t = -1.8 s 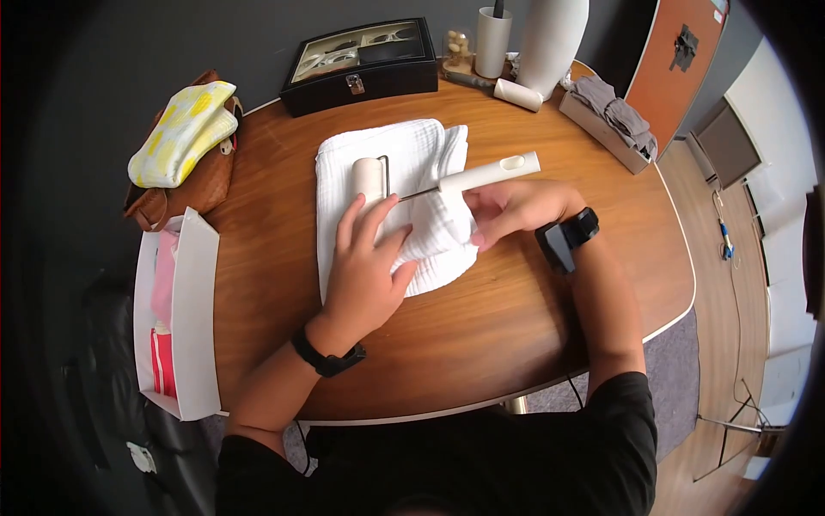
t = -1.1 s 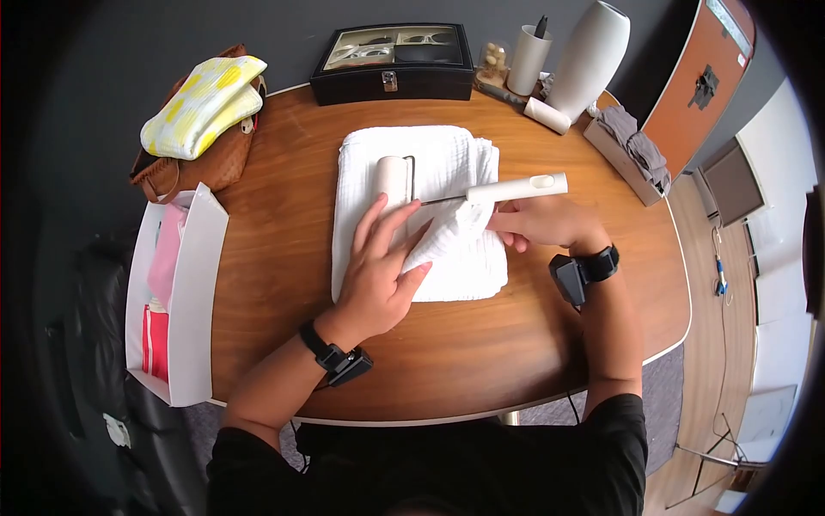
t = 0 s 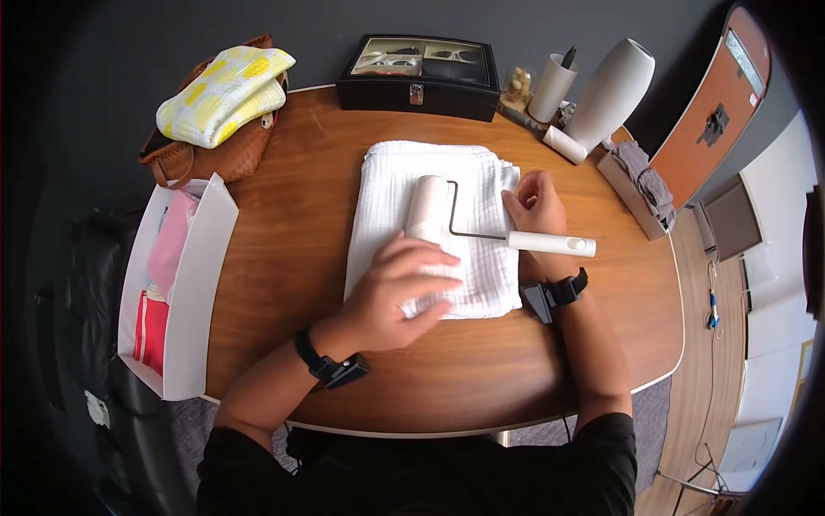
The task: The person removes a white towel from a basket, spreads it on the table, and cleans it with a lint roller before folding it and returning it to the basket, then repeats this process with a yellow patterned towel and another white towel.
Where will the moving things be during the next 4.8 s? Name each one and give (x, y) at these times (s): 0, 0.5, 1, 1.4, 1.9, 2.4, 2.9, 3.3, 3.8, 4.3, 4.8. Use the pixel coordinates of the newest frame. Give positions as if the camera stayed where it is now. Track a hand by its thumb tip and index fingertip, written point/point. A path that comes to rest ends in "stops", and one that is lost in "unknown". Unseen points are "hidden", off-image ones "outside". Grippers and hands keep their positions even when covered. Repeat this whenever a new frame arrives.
large white lint roller: (470, 235) (470, 235) (470, 235) (450, 225) (479, 276) (433, 271) (474, 258) (528, 255) (473, 235) (442, 221) (488, 217)
left hand: (439, 296)/(453, 286) (390, 250)/(391, 214) (381, 255)/(388, 224) (373, 243)/(386, 227) (367, 238)/(382, 227) (356, 236)/(376, 227) (362, 241)/(378, 233) (362, 239)/(375, 232) (365, 234)/(365, 218) (374, 240)/(367, 200) (373, 241)/(374, 203)
right hand: (506, 193)/(519, 190) (504, 197)/(510, 195) (517, 249)/(523, 204) (507, 211)/(504, 207) (552, 232)/(546, 236) (503, 246)/(491, 248) (536, 226)/(527, 232) (590, 213)/(581, 217) (537, 214)/(527, 217) (512, 213)/(505, 212) (546, 202)/(538, 205)

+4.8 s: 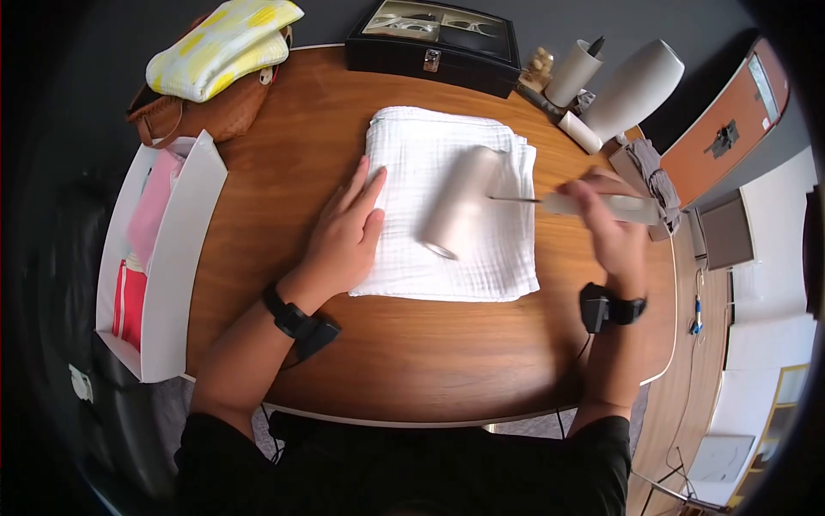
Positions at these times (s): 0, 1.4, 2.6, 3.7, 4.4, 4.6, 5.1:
large white lint roller: (509, 199) (491, 265) (497, 238) (467, 162) (409, 225) (459, 237) (400, 189)
left hand: (376, 213)/(380, 171) (373, 214)/(370, 166) (375, 216)/(370, 167) (336, 181)/(351, 170) (302, 163)/(346, 164) (297, 160)/(348, 162) (277, 152)/(341, 153)
right hand: (574, 191)/(564, 192) (509, 300)/(522, 299) (518, 292)/(523, 259) (521, 249)/(520, 234) (514, 288)/(503, 274) (568, 302)/(556, 277) (439, 284)/(440, 258)

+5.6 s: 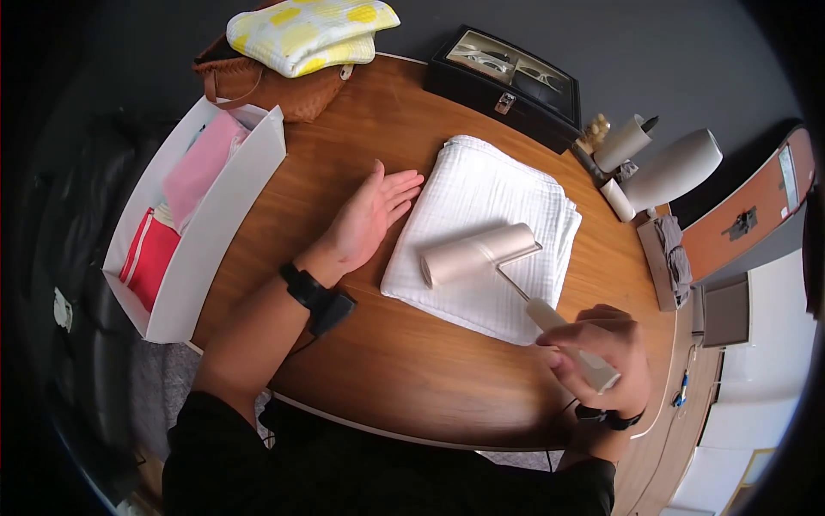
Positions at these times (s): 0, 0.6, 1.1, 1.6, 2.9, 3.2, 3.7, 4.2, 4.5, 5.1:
large white lint roller: (511, 281) (499, 261) (480, 196) (555, 338) (544, 305) (552, 303) (589, 317) (532, 278) (546, 278) (550, 277)
left hand: (374, 160)/(415, 173) (387, 169)/(412, 172) (379, 171)/(396, 168) (417, 205)/(426, 189) (431, 230)/(441, 197) (432, 230)/(440, 197) (433, 230)/(438, 197) (431, 230)/(437, 197) (431, 225)/(433, 196) (418, 205)/(422, 199)
right hand: (537, 360)/(543, 341) (514, 376)/(524, 334) (484, 301)/(489, 262) (628, 398)/(622, 361) (623, 320)/(613, 318) (632, 311)/(621, 310) (672, 323)/(671, 312) (619, 293)/(608, 275) (630, 284)/(611, 282) (643, 269)/(626, 274)

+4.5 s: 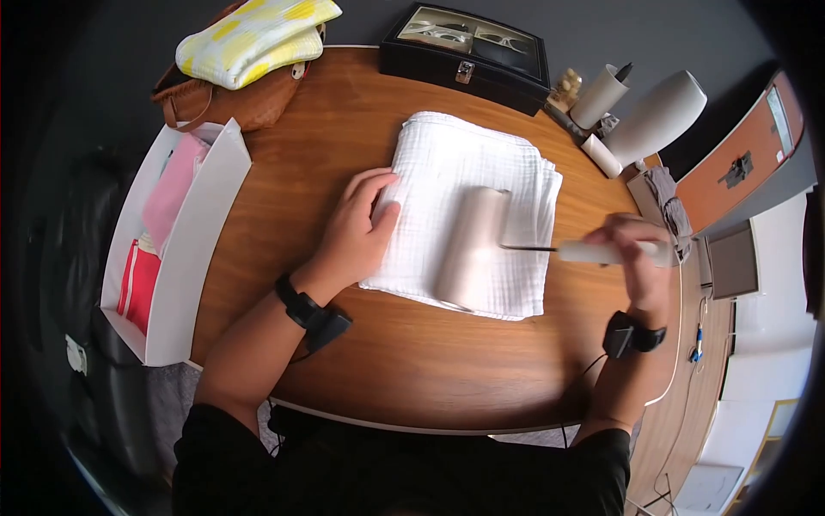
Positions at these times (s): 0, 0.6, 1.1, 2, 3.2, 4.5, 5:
large white lint roller: (521, 248) (529, 246) (564, 255) (497, 236) (553, 253) (552, 236) (459, 215)
left hand: (396, 208)/(393, 178) (380, 190)/(384, 183) (363, 186)/(369, 166) (362, 198)/(374, 165) (367, 181)/(384, 178) (381, 196)/(388, 187) (367, 206)/(384, 181)
right hand: (616, 243)/(596, 243) (631, 225)/(613, 233) (656, 233)/(639, 243) (597, 233)/(584, 241) (645, 230)/(632, 229) (648, 218)/(632, 216) (566, 217)/(545, 218)

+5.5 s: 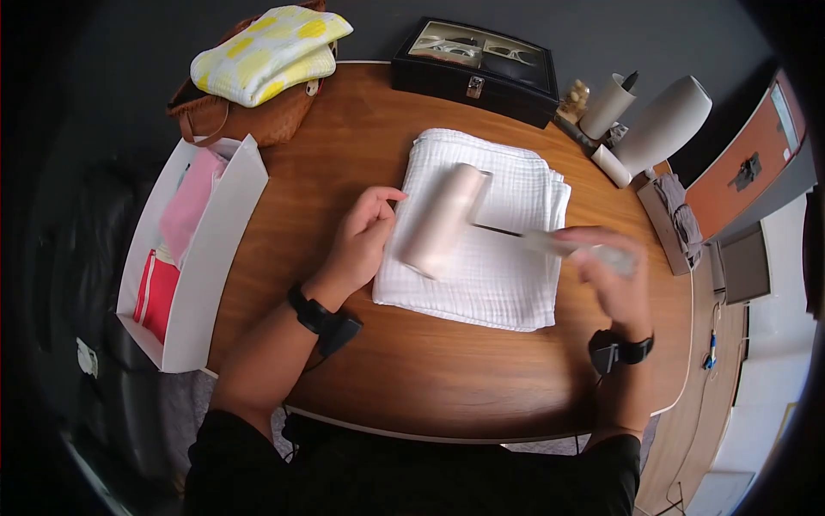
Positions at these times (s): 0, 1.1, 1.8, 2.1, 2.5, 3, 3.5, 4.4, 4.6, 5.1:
white folded towel: (473, 230) (473, 230) (473, 230) (473, 230) (473, 230) (473, 230) (473, 230) (480, 212) (508, 212) (433, 225)
large white lint roller: (491, 228) (517, 325) (531, 312) (518, 196) (550, 354) (581, 358) (599, 211) (645, 216) (633, 219) (615, 212)
left hand: (386, 220)/(402, 201) (357, 185)/(377, 181) (368, 187)/(385, 186) (402, 215)/(398, 196) (411, 229)/(402, 203) (413, 230)/(403, 204) (413, 230)/(404, 204) (465, 284)/(484, 259) (494, 254)/(508, 227) (355, 198)/(375, 184)
right hand: (577, 257)/(569, 241) (539, 384)/(562, 385) (558, 375)/(577, 383) (552, 269)/(557, 263) (553, 420)/(578, 425) (602, 439)/(626, 422) (571, 243)/(596, 250) (713, 234)/(701, 237) (695, 239)/(679, 240) (681, 223)/(667, 227)

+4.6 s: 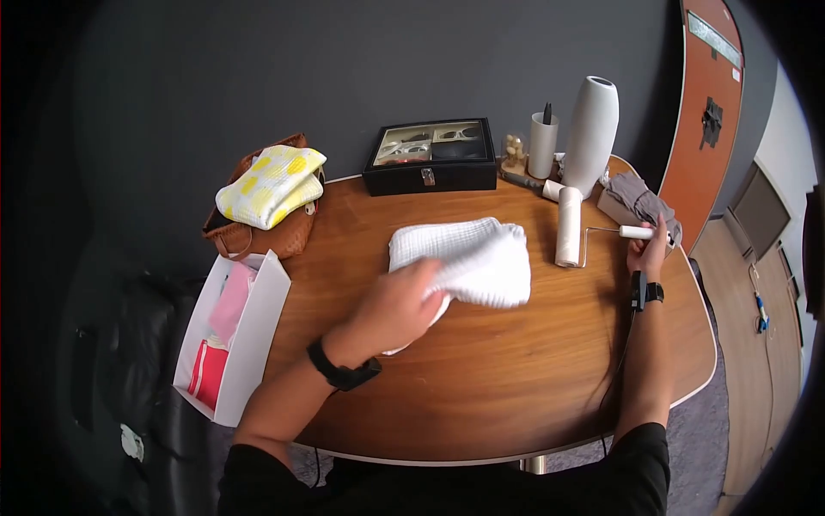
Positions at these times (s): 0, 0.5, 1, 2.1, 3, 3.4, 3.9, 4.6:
white folded towel: (462, 264) (414, 291) (415, 303) (416, 301) (412, 301) (415, 299) stops
large white lint roller: (597, 230) (576, 232) (577, 232) (462, 250) (422, 261) (418, 259) (484, 248) (479, 257)
left hand: (436, 292)/(441, 271) (342, 278)/(356, 268) (359, 308)/(347, 287) (346, 278)/(352, 262) (353, 282)/(347, 257) stops
right hand: (661, 216)/(647, 226) (638, 210)/(629, 220) (636, 211)/(626, 219) (543, 193)/(529, 214) (465, 194)/(472, 214) (469, 204)/(471, 219) (522, 183)/(525, 196) (518, 198)/(520, 209)

